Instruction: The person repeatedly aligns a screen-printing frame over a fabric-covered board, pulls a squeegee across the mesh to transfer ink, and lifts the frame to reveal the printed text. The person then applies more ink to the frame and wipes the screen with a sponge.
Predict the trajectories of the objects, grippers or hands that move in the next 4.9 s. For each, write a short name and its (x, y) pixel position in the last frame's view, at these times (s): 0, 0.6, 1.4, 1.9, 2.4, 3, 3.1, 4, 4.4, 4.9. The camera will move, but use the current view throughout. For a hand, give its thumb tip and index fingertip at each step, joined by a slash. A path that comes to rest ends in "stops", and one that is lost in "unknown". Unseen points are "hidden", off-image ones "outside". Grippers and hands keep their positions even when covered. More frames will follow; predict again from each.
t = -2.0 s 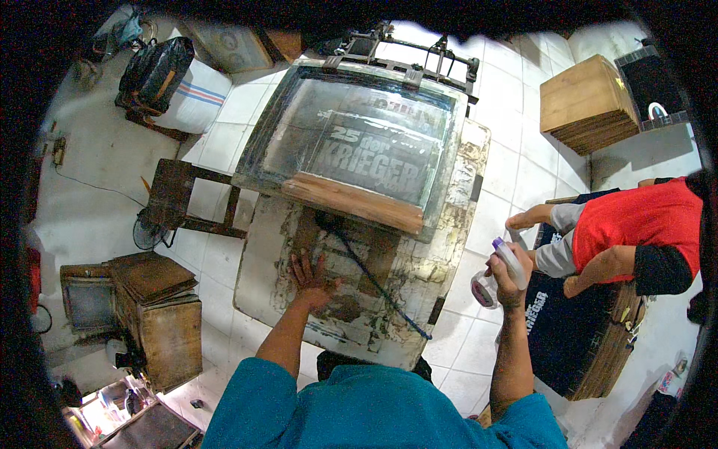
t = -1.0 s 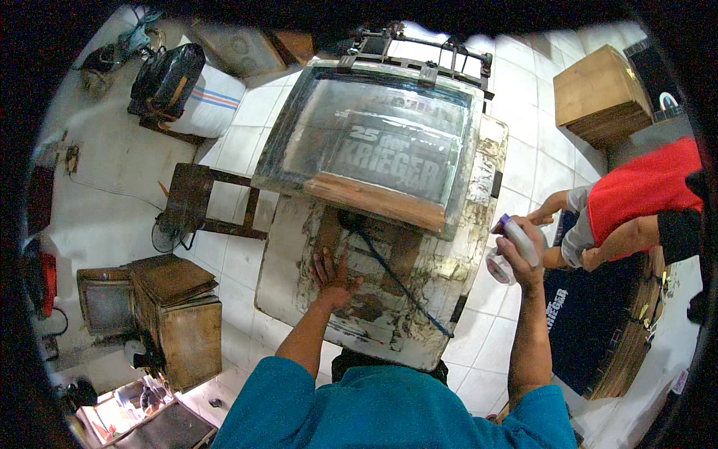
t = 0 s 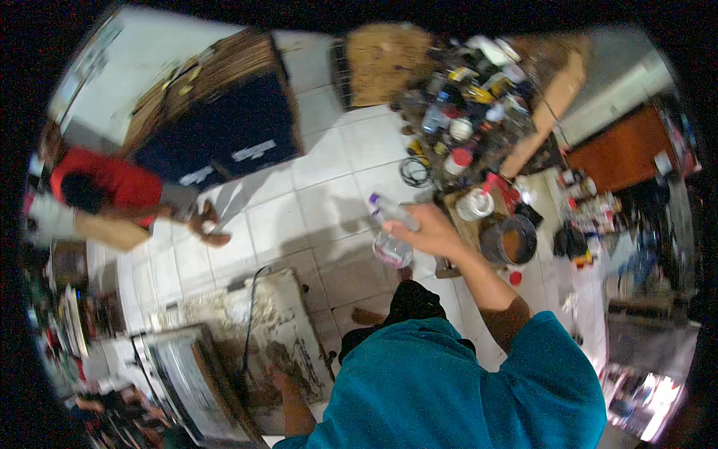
clear spray bottle with purple nozzle: (392, 236) (511, 186) (497, 193) hidden hidden hidden hidden hidden hidden hidden
white ink jar: (476, 204) (476, 204) (464, 212) (285, 273) (211, 293) (258, 353) (260, 354) (253, 369) stops
red plastic spatula: (489, 186) (489, 186) (465, 187) (243, 264) (190, 298) (264, 370) (267, 371) (276, 380) (280, 379) (287, 373)
left hand: (283, 359)/(267, 366) (435, 247)/(429, 227) (467, 232)/(452, 203) (323, 276)/(273, 265) (240, 278)/(210, 300) (261, 322)/(278, 360) (263, 323)/(281, 361) (252, 343)/(284, 368) (254, 342)/(285, 367) (256, 338)/(287, 364)
right hand: (388, 227)/(394, 220) (513, 187)/(514, 185) (506, 196)/(511, 180) (387, 197)/(379, 187) (207, 228)/(204, 227) (218, 373)/(210, 381) (222, 375)/(214, 383) (204, 378)/(200, 397) (213, 379)/(208, 399) (214, 377)/(212, 397)

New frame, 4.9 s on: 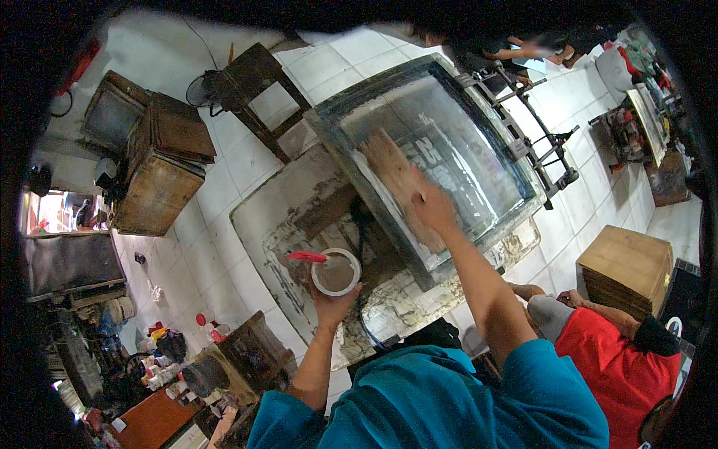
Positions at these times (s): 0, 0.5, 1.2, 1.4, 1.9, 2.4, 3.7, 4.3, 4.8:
white ink jar: (335, 273) (320, 276) (322, 286) stops
red plastic spatula: (312, 258) (290, 264) (264, 326) (289, 305) (327, 272) (346, 302) (338, 349) (327, 292) (308, 309)
wooden squeegee: (402, 187) (426, 165) (216, 232) (176, 288) (168, 345) (216, 303) (224, 301) (226, 313) (226, 309)
left hand: (359, 289)/(318, 265) (344, 287)/(304, 271) (129, 267)/(157, 195) (99, 322)/(112, 301) (128, 358)/(133, 335) (162, 331)/(179, 299) (170, 340)/(182, 301) (192, 357)/(189, 320) (200, 354)/(205, 329)
right hand: (417, 199)/(414, 166) (437, 169)/(440, 140) (225, 256)/(221, 234) (206, 262)/(207, 258) (321, 278)/(327, 266) (341, 330)/(355, 318) (359, 403)/(356, 392) (358, 348)/(342, 340) (328, 361)/(315, 376)

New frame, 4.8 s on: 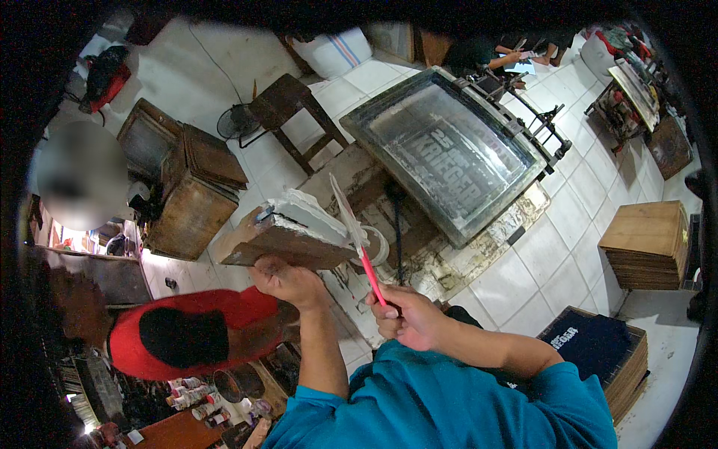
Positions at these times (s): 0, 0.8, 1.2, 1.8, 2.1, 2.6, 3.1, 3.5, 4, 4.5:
red plastic spatula: (360, 247) (390, 279) (422, 204) (405, 233) (394, 250) (399, 248) (398, 246) (400, 241) (384, 243) (374, 263)
wooden squeegee: (289, 236) (280, 236) (285, 235) (290, 247) (285, 258) (282, 260) (282, 260) (276, 260) (248, 284) (233, 298)
left hand: (263, 261)/(267, 252) (248, 257)/(244, 241) (239, 260)/(251, 228) (245, 267)/(269, 233) (243, 271)/(263, 237) (245, 271)/(262, 240) (244, 275)/(262, 241) (242, 271)/(258, 238) (212, 279)/(219, 250) (197, 287)/(205, 261)
right hand: (381, 282)/(369, 300) (432, 303)/(428, 324) (495, 221)/(496, 231) (481, 237)/(480, 231) (466, 254)/(462, 243) (459, 249)/(461, 240) (450, 242)/(453, 237) (447, 239)/(450, 235) (412, 249)/(410, 244) (380, 238)/(381, 228)

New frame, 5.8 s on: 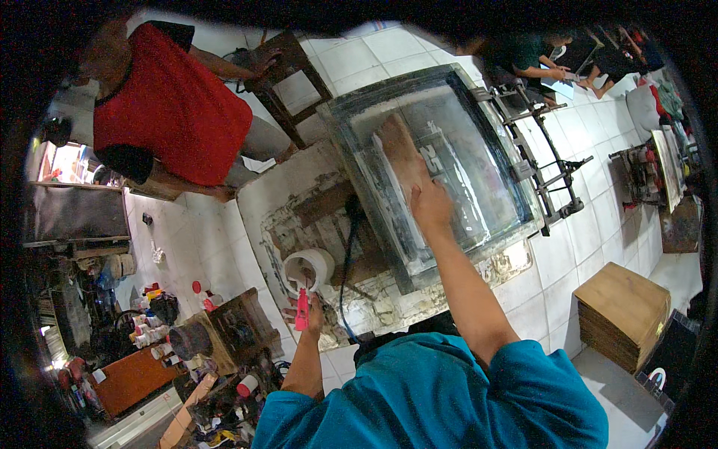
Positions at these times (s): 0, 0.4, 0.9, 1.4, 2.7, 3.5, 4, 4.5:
wooden squeegee: (411, 174) (398, 185) (409, 196) (413, 206) (457, 240) (478, 149) (491, 167) (479, 170)
left hand: (313, 293)/(291, 300) (313, 294)/(291, 302) (316, 294)/(295, 299) (308, 294)/(285, 296) (304, 307)/(289, 316) (308, 310)/(293, 313) (309, 305)/(290, 309) (312, 302)/(287, 307)
right hand: (416, 187)/(424, 156) (404, 194)/(408, 163) (418, 210)/(424, 179) (421, 209)/(426, 182) (464, 239)/(465, 221) (493, 164)/(496, 149) (497, 180)/(511, 172) (484, 178)/(499, 167)

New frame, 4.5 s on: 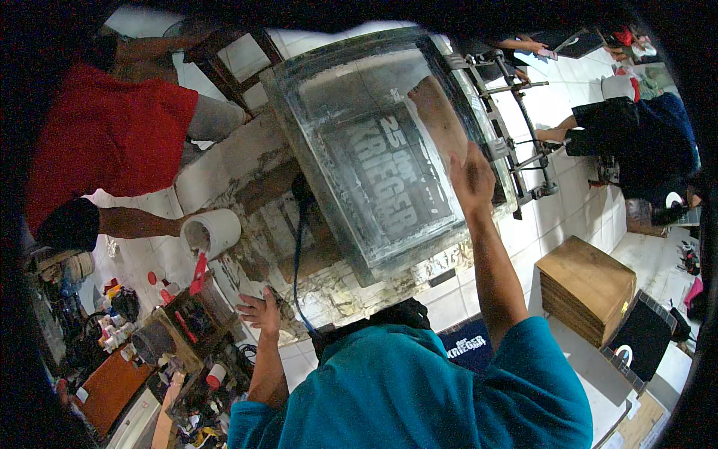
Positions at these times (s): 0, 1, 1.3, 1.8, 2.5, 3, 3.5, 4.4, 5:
wooden squeegee: (449, 146) (488, 129) (490, 156) (527, 187) (526, 210) (515, 261) (504, 271) (507, 179) (500, 179)
right hand: (455, 155)/(472, 143) (500, 134)/(501, 132) (509, 161)/(505, 137) (533, 184)/(520, 163) (545, 203)/(539, 189) (518, 264)/(523, 247) (510, 272)/(521, 255) (527, 180)/(514, 160) (521, 190)/(511, 168)

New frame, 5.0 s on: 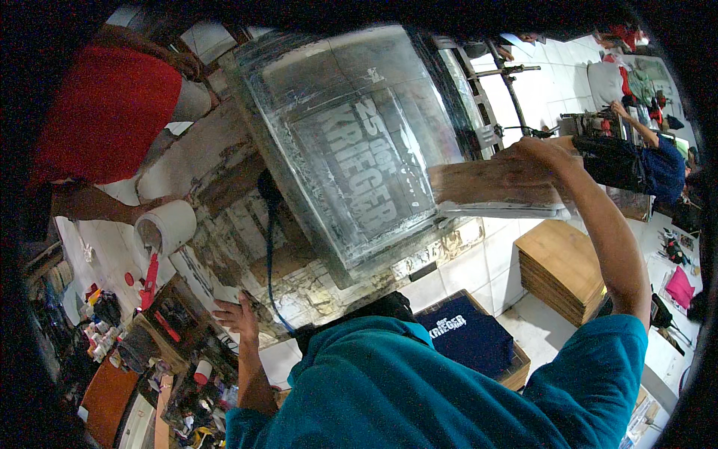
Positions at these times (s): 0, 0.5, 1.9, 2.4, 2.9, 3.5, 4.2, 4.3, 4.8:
wooden squeegee: (497, 187) (440, 154) (391, 151) (240, 265) (197, 200) (73, 216) stops
left hand: (237, 296)/(217, 300) (231, 298)/(212, 300) (238, 283)/(215, 291) (241, 322)/(227, 300) (261, 379)/(271, 379) (231, 383)/(235, 379) (261, 388)/(270, 383) (257, 392)/(267, 385) (221, 392)/(229, 387)
right hand: (510, 185)/(500, 160) (463, 149)/(448, 122) (415, 141)/(415, 114) (257, 222)/(258, 220) (231, 184)/(225, 178) (166, 271)/(167, 275) (129, 343)/(132, 330) (135, 351)/(136, 337) (133, 366)/(126, 362)

